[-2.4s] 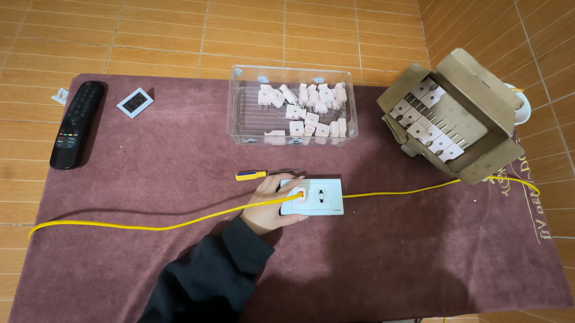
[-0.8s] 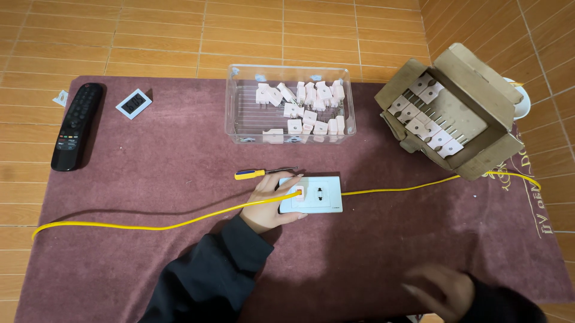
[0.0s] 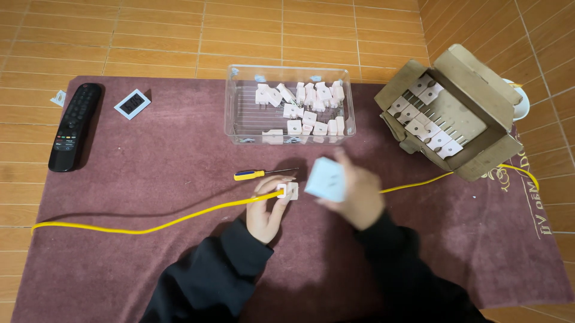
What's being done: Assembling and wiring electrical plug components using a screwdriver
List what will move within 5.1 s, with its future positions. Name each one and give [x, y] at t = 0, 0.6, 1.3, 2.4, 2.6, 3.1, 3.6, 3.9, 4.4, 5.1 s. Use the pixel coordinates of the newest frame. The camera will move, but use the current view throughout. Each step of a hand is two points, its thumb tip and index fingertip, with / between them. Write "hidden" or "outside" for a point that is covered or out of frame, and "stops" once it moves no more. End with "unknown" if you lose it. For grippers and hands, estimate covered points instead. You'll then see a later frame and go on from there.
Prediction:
white double power socket: [327, 180] [393, 169] stops
yellow and blue screwdriver: [261, 173] [261, 173] [262, 173] [287, 189] [287, 189] [281, 183] stops
long yellow cable: [166, 224] [171, 222] [186, 206] [185, 219] [185, 218] [185, 210] stops
pink plug body half: [288, 191] [304, 196] [334, 171] [326, 178] [326, 178] [323, 176] stops
left hand: [289, 195]/[287, 181] [306, 204]/[307, 185] [261, 176]/[259, 162] [283, 196]/[291, 190] [280, 197]/[292, 188] [277, 187]/[283, 177] [272, 183]/[279, 183] [279, 187]/[283, 176] stops
right hand: [319, 205]/[337, 147] [329, 172]/[324, 188] [350, 163]/[328, 158] [336, 167]/[320, 165] [333, 170]/[323, 166] [320, 176]/[323, 166] [319, 176]/[320, 166] [319, 174]/[319, 162] stops

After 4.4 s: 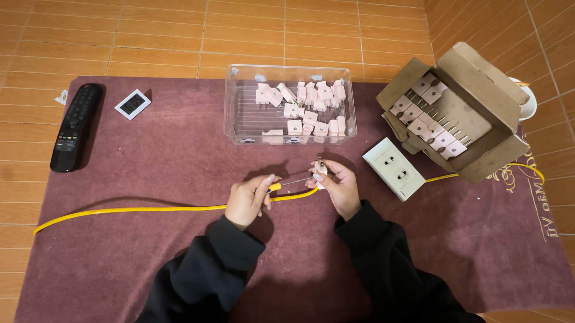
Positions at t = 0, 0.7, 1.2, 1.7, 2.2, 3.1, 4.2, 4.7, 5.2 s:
yellow and blue screwdriver: [278, 186] [276, 184] [275, 186] [277, 183] [276, 183] [275, 187] [288, 207] stops
pink plug body half: [321, 175] [320, 174] [318, 175] [319, 174] [321, 174] [319, 175] [330, 168] [356, 168] [336, 177]
pink plug cover half: hidden hidden hidden hidden hidden hidden [319, 162] [343, 172] [324, 167]
left hand: [271, 181]/[279, 178] [274, 185]/[281, 176] [273, 185]/[277, 180] [280, 189]/[280, 176] [275, 185]/[280, 177] [268, 182]/[276, 183] [288, 205]/[293, 199] [287, 205]/[298, 199] [285, 202]/[297, 194]
right hand: [316, 175]/[317, 161] [316, 173]/[315, 162] [312, 174]/[313, 162] [315, 173]/[316, 162] [316, 173]/[317, 164] [312, 176]/[314, 163] [350, 155]/[323, 143] [342, 161]/[357, 151] [326, 167]/[327, 152]

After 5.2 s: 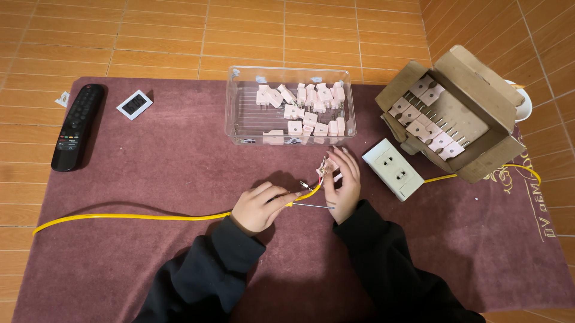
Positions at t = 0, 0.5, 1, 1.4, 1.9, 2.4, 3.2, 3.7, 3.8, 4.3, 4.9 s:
yellow and blue screwdriver: [290, 204] [290, 203] [289, 202] [290, 203] [278, 185] [278, 187] [274, 183] [273, 189] [273, 188] [286, 206] [269, 187]
long yellow cable: [184, 218] [184, 218] [184, 214] [184, 214] [184, 216] [184, 216] [183, 214] [184, 213] [184, 214] [184, 212] [179, 204]
metal plug pin: [323, 167] [322, 174] [324, 175] [327, 178] [322, 177] [321, 179] [317, 177] [315, 177] [315, 177] [322, 175] [327, 173]
left hand: [286, 202]/[298, 195] [287, 201]/[296, 194] [286, 200]/[295, 194] [288, 202]/[296, 192] [278, 189]/[280, 181] [276, 190]/[280, 183] [275, 187]/[277, 171] [267, 181]/[275, 179] [266, 180]/[273, 179] [288, 203]/[283, 196] [270, 181]/[266, 174]
right hand: [327, 167]/[329, 153] [320, 172]/[330, 152] [327, 170]/[324, 162] [331, 172]/[326, 170] [328, 170]/[325, 167] [325, 171]/[323, 168] [320, 175]/[320, 171] [317, 175]/[317, 171] [318, 175]/[317, 171] [327, 170]/[327, 165] [333, 167]/[331, 164]

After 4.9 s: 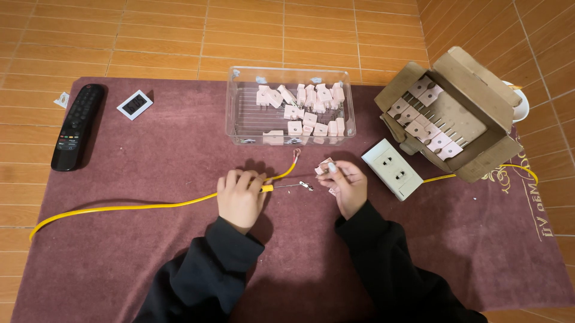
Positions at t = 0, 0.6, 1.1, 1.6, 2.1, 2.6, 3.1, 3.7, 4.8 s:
yellow and blue screwdriver: [270, 188] [283, 213] [282, 217] [282, 216] [281, 215] [281, 216] [268, 201] [274, 197] [269, 193]
pink plug body half: [334, 190] [334, 190] [334, 190] [333, 186] [331, 185] [331, 175] [308, 185] [305, 196] [317, 195]
pink plug cover half: [324, 167] [324, 167] [324, 167] [325, 168] [325, 172] hidden hidden [330, 182] [330, 182]
metal plug pin: [327, 173] [297, 201] [297, 197] [297, 202] [297, 201] [298, 201] [293, 190] [294, 195] [289, 191]
left hand: [270, 181]/[266, 175] [285, 201]/[294, 193] [291, 207]/[293, 195] [290, 206]/[291, 199] [290, 205]/[291, 199] [290, 205]/[291, 199] [285, 196]/[288, 192] [287, 196]/[288, 194] [283, 192]/[285, 190]
right hand: [333, 167]/[331, 164] [302, 202]/[299, 176] [304, 195]/[304, 172] [310, 178]/[322, 164] [313, 179]/[322, 170] [319, 175]/[325, 164] [305, 190]/[303, 180] [297, 202]/[293, 192] [316, 186]/[321, 169]

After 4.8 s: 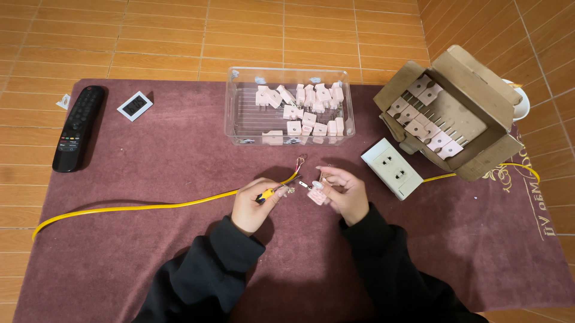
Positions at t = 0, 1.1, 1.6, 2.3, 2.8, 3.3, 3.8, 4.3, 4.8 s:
yellow and blue screwdriver: [270, 193] [275, 196] [274, 195] [275, 196] [277, 195] [276, 195] [277, 194] [284, 198] [283, 189]
pink plug body half: [317, 195] [301, 199] [297, 200] [297, 204] [298, 204] [297, 203] [298, 202] [295, 211] [329, 174]
metal plug pin: [289, 190] [293, 196] [292, 195] hidden hidden hidden hidden [295, 203] [330, 165]
left hand: [283, 191]/[285, 190] [289, 197]/[289, 198] [287, 196]/[287, 196] [289, 197]/[288, 197] [291, 200]/[289, 195] [289, 197]/[285, 194] [291, 197]/[288, 193] [294, 204]/[293, 195] [284, 196]/[286, 181]
right hand: [317, 186]/[322, 169] [296, 206]/[292, 200] [300, 202]/[294, 199] [299, 203]/[295, 204] [299, 203]/[298, 210] [298, 201]/[296, 209] [300, 199]/[297, 205] [298, 212]/[293, 215] [324, 174]/[324, 167]

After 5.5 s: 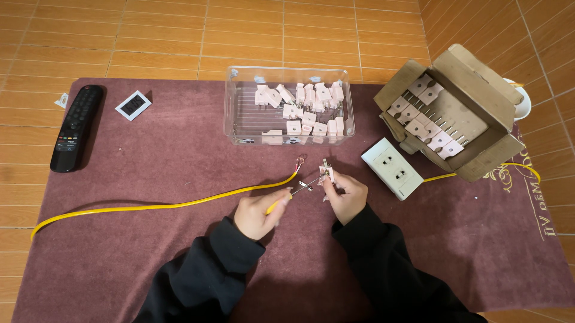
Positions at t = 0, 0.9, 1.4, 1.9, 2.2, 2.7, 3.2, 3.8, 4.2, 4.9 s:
yellow and blue screwdriver: [282, 200] [283, 187] [284, 189] [278, 182] [277, 207] [277, 208] [276, 219] [273, 213] [274, 215] [268, 212]
pink plug body half: [326, 175] [325, 174] [324, 176] [324, 178] [317, 182] [316, 184] [311, 186] [301, 200] [301, 202] [300, 214]
metal plug pin: [325, 166] [321, 167] [320, 167] [327, 166] [319, 171] [318, 171] [313, 172] [295, 191] [294, 192] [300, 200]
metal plug pin: [305, 186] [305, 186] [305, 186] [305, 186] [305, 186] [295, 193] [296, 202] [292, 199] [292, 200] [293, 203]
left hand: [283, 199]/[290, 194] [283, 193]/[287, 179] [279, 192]/[281, 176] [275, 184]/[280, 171] [291, 199]/[290, 190] [285, 197]/[292, 185] [287, 200]/[292, 198] [285, 195]/[288, 196] [286, 197]/[289, 199] [287, 197]/[290, 191]
right hand: [322, 177]/[324, 167] [321, 179]/[322, 173] [318, 179]/[320, 178] [322, 176]/[317, 177] [315, 179]/[311, 183] [317, 179]/[308, 183] [312, 184]/[303, 187] [304, 194]/[299, 205] [303, 196]/[303, 211] [299, 212]/[296, 214]

